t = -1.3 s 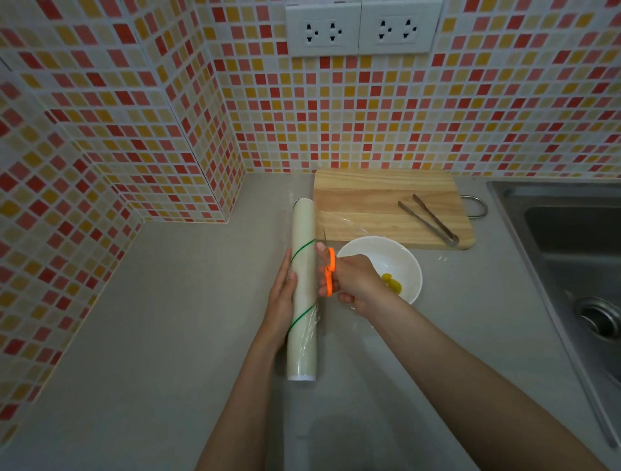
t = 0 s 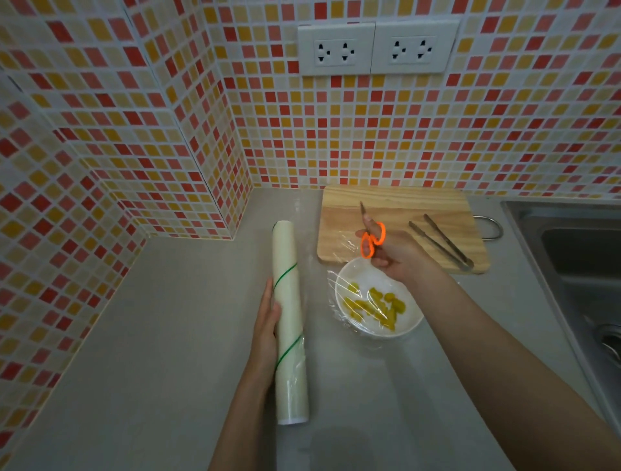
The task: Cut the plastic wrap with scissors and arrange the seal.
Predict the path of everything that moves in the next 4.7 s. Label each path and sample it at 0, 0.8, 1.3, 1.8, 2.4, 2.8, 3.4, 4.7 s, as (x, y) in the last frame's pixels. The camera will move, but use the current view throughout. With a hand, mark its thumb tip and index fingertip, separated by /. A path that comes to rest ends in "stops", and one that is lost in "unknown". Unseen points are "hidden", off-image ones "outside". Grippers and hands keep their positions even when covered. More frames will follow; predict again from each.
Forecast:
plastic wrap roll with green stripes: (289, 319) (301, 314) (302, 326) stops
orange-handled scissors: (370, 233) (483, 333) (478, 326) (474, 327) (505, 336) stops
white bowl of yellow fruit pieces: (378, 297) (378, 297) (383, 296) (399, 310) (401, 313) (399, 312) (393, 304) (381, 300)
left hand: (283, 300)/(272, 273) (306, 309)/(279, 275) (354, 263)/(343, 246) (364, 269)/(363, 248) (359, 272)/(349, 247) (360, 269)/(355, 247) (340, 259)/(348, 247) (322, 287)/(330, 280)
right hand: (362, 216)/(359, 233) (481, 346)/(486, 342) (479, 339)/(483, 335) (481, 341)/(478, 337) (426, 265)/(411, 251) (427, 261)/(400, 259) (451, 268)/(412, 271) (425, 293)/(409, 282)

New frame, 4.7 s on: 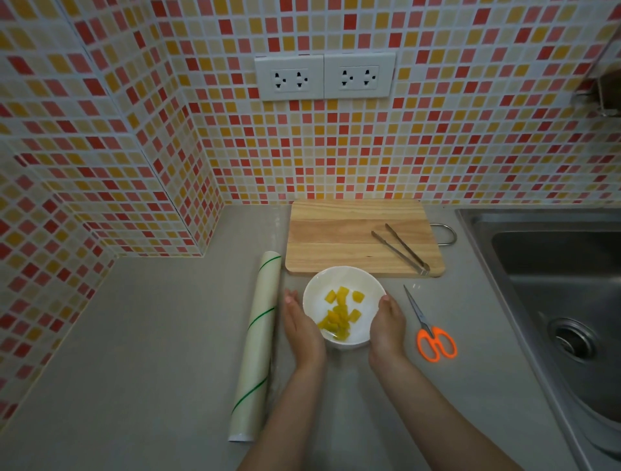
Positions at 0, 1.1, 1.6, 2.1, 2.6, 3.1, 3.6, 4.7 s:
left hand: (288, 297)/(297, 290) (307, 274)/(336, 285) (307, 310)/(301, 293) (299, 283)/(326, 280) (303, 294)/(309, 280) (302, 277)/(326, 267) (303, 277)/(316, 266) (308, 277)/(327, 266)
right hand: (385, 297)/(371, 288) (376, 258)/(356, 278) (342, 256)/(327, 267) (382, 273)/(351, 277) (376, 266)/(361, 258) (388, 280)/(372, 267) (401, 266)/(375, 259) (395, 274)/(373, 267)

